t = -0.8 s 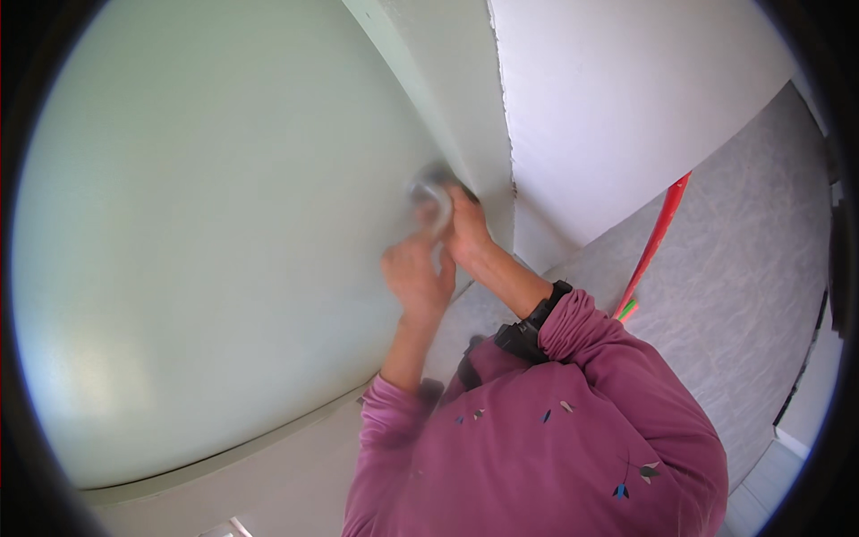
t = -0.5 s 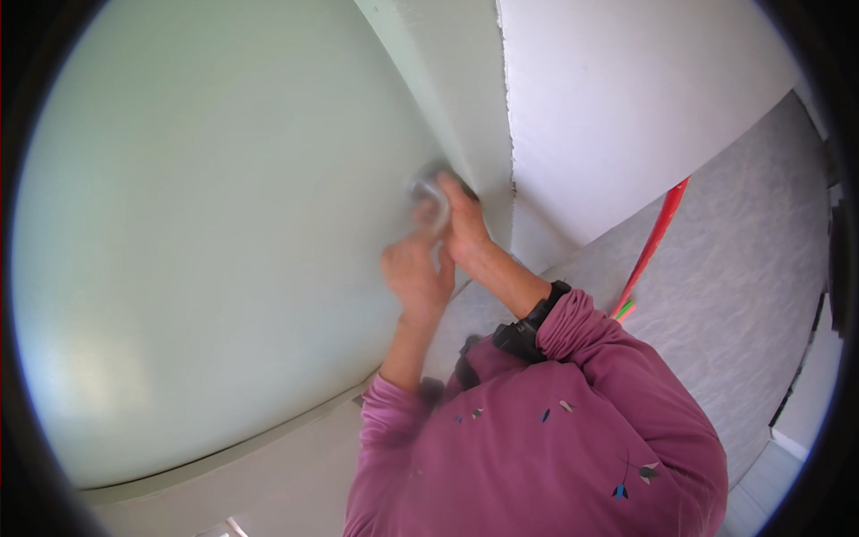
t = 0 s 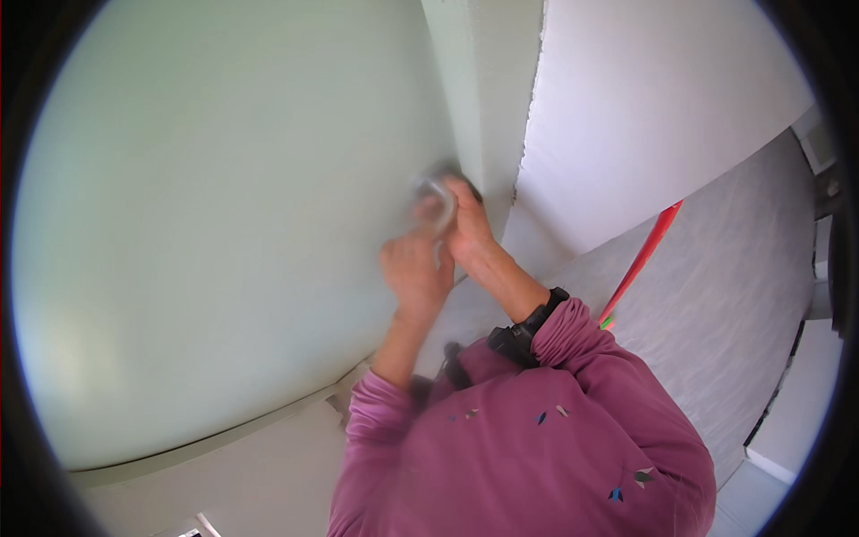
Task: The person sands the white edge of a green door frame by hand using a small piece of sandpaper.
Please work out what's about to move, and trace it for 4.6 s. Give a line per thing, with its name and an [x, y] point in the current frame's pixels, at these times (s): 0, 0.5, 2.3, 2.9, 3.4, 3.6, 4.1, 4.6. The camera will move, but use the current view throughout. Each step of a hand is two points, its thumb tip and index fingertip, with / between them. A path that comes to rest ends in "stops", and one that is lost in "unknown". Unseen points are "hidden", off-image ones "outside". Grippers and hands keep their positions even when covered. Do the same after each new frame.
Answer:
small gray piece of sandpaper: [467, 187] [465, 182] [423, 175] [419, 173] [419, 175] [419, 174] stops
left hand: [437, 248]/[430, 225] [441, 249]/[430, 219] [406, 217]/[429, 177] [400, 202]/[427, 171] [400, 204]/[426, 175] [394, 208]/[420, 178] [407, 197]/[424, 172] [402, 206]/[429, 172]
right hand: [447, 176]/[436, 186] [457, 182]/[445, 192] [427, 219]/[420, 223] [423, 220]/[417, 224] [421, 218]/[413, 221] [419, 218]/[411, 221] [416, 222]/[411, 222] [421, 215]/[413, 217]

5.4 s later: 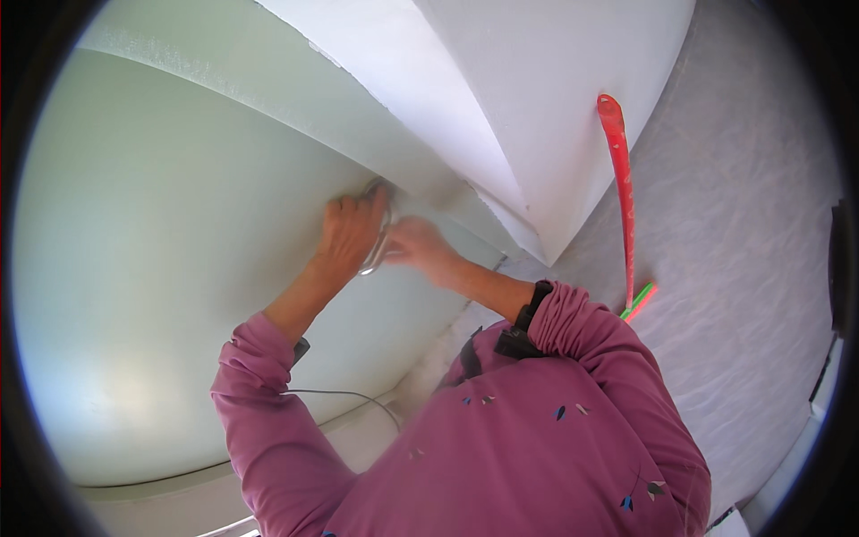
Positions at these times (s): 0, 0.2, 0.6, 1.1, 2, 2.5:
right hand: [389, 228]/[388, 231] [383, 244]/[385, 235] [390, 228]/[388, 229] [385, 238]/[385, 233] [380, 251]/[381, 242] [386, 244]/[388, 236]

